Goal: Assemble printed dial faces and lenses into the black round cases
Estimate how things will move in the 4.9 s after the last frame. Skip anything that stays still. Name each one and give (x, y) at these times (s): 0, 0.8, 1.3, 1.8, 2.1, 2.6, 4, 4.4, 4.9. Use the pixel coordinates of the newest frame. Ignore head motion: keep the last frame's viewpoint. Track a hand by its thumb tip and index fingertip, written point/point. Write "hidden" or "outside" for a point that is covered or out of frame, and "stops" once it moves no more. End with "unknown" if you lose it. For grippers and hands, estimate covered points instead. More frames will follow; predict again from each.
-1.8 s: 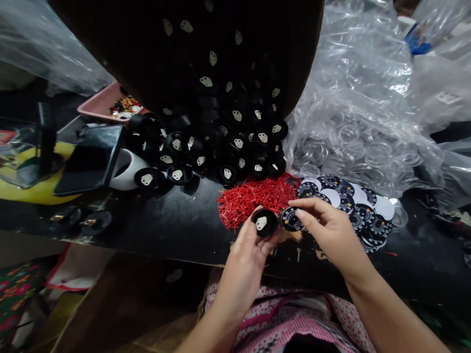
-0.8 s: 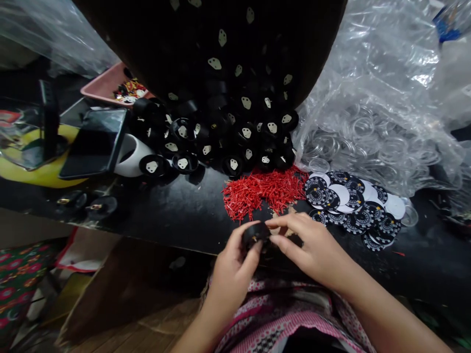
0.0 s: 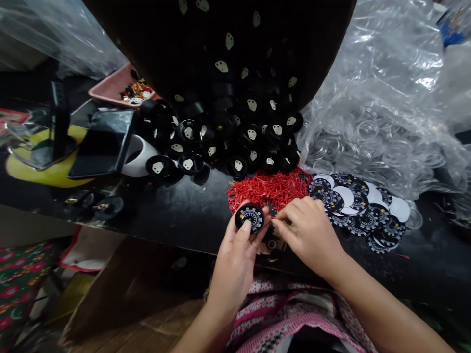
black round case: (249, 219) (269, 224) (267, 221) (275, 221) (284, 225) (280, 227) hidden hidden hidden
black round case: (190, 164) (190, 164) (190, 164) (190, 164) (190, 164) (190, 164) (190, 165) (256, 224) (289, 225)
printed dial face: (250, 219) (273, 228) (269, 222) (279, 226) (286, 225) (283, 229) hidden hidden hidden
printed dial face: hidden hidden hidden hidden hidden hidden hidden (315, 205) (293, 225)
red gauge needle: (272, 219) (276, 230) (274, 225) (281, 224) (284, 224) hidden hidden hidden hidden
left hand: (247, 217)/(250, 203) (274, 229)/(271, 219) (274, 227)/(271, 209) (276, 224)/(276, 208) (272, 221)/(278, 212) (278, 220)/(286, 212) (198, 168)/(188, 160) (254, 221)/(253, 205) (284, 225)/(287, 212)
right hand: (274, 219)/(279, 225) (282, 229)/(286, 241) (282, 225)/(280, 228) (286, 221)/(286, 229) (325, 173)/(323, 165) (290, 226)/(281, 218) (309, 210)/(307, 202) (318, 204)/(309, 199) (296, 218)/(292, 215)

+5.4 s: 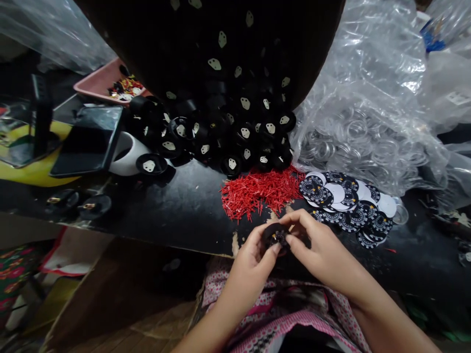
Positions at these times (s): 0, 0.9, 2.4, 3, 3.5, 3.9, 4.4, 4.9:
black round case: (274, 238) (238, 225) (241, 217) (245, 224) (255, 227) (267, 221) (267, 226) (268, 223)
printed dial face: (277, 240) (241, 225) (239, 217) (245, 226) (255, 228) (269, 222) (271, 230) (272, 223)
red gauge needle: hidden (261, 223) (399, 240) (405, 239) stops
red gauge needle: hidden hidden hidden hidden (270, 221) (272, 225) (272, 232) (271, 223)
left hand: (281, 241)/(280, 225) (235, 221)/(239, 208) (240, 215)/(238, 206) (242, 224)/(243, 215) (253, 223)/(254, 212) (269, 224)/(268, 211) (271, 233)/(270, 219) (271, 231)/(269, 211)
right hand: (289, 235)/(280, 226) (264, 224)/(270, 229) (407, 248)/(418, 260) (276, 211)/(278, 214) (276, 221)/(279, 228) (275, 225)/(276, 232) (278, 231)/(282, 243) (279, 226)/(274, 227)

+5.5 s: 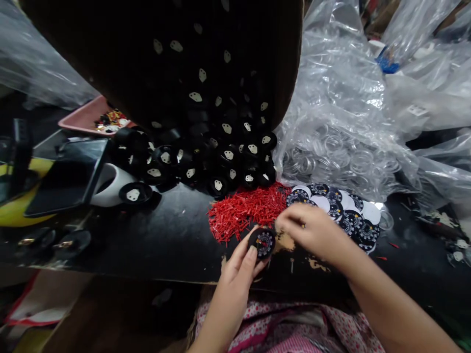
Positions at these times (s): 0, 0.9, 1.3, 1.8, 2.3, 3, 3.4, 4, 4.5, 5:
black round case: (261, 243) (272, 251) (260, 260) hidden hidden hidden hidden hidden hidden hidden
black round case: (135, 193) (135, 193) (135, 193) (135, 193) (157, 203) (262, 238) (263, 237) (262, 244) (262, 246) (247, 247)
printed dial face: hidden hidden hidden hidden (298, 200) (270, 234) (268, 238) (265, 245) (257, 246) (248, 248)
clear round lens: hidden (274, 253) (262, 262) hidden hidden hidden hidden hidden hidden hidden
left hand: (255, 242)/(257, 228) (280, 252)/(277, 228) (270, 261)/(269, 235) (130, 223)/(113, 209) (170, 204)/(150, 201) (250, 235)/(258, 221) (261, 243)/(260, 223) (268, 250)/(267, 230) (269, 252)/(268, 230) (253, 244)/(250, 237)
right hand: (283, 212)/(281, 215) (272, 222)/(279, 241) (261, 227)/(268, 252) (239, 266)/(245, 281) (296, 202)/(297, 190) (275, 227)/(274, 223) (271, 230)/(280, 233) (276, 242)/(269, 234) (271, 246)/(271, 255) (271, 219)/(273, 218)

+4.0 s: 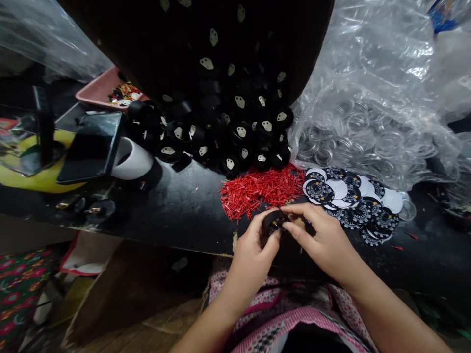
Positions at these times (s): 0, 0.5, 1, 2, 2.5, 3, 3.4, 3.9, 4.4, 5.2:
black round case: (274, 224) (274, 226) (258, 225) (248, 210) (268, 214) (268, 219) (268, 232) (268, 220) (267, 219) (260, 227)
printed dial face: (277, 226) (268, 226) (259, 226) (249, 211) (271, 216) (274, 222) (272, 222) (270, 221) (272, 224) (266, 223)
red gauge needle: hidden hidden hidden (273, 216) (274, 219) (275, 225) (273, 224) (271, 223) stops
left hand: (279, 230)/(278, 211) (280, 232)/(280, 211) (264, 224)/(261, 217) (256, 212)/(249, 195) (273, 218)/(269, 205) (273, 228)/(269, 216) (266, 242)/(267, 218) (273, 225)/(269, 213) (270, 228)/(266, 214) (271, 228)/(272, 213)
right hand: (288, 223)/(282, 215) (283, 226)/(282, 235) (283, 202)/(284, 201) (278, 217)/(280, 225) (278, 218)/(280, 228) (280, 224)/(284, 238) (277, 234)/(283, 250) (288, 225)/(280, 224) (281, 225)/(279, 230) (280, 236)/(278, 229)

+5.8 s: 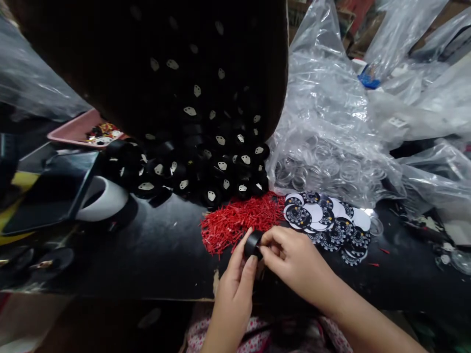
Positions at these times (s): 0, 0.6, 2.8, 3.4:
right hand: (263, 248)/(260, 254) (290, 200)/(291, 198) unknown

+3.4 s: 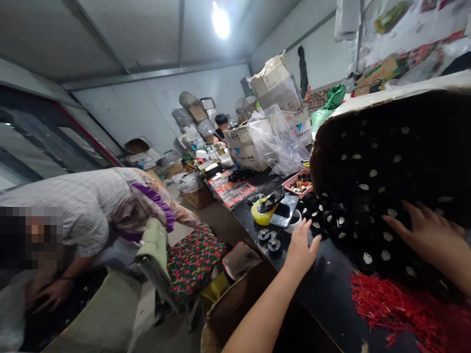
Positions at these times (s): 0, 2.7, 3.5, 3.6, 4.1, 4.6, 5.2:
black round case: hidden hidden hidden hidden hidden (378, 272) (409, 345)
left hand: (321, 241)/(315, 223) outside outside outside outside (387, 277)/(379, 266) (396, 322)/(401, 324)
right hand: (387, 214)/(405, 202) outside outside outside outside outside outside

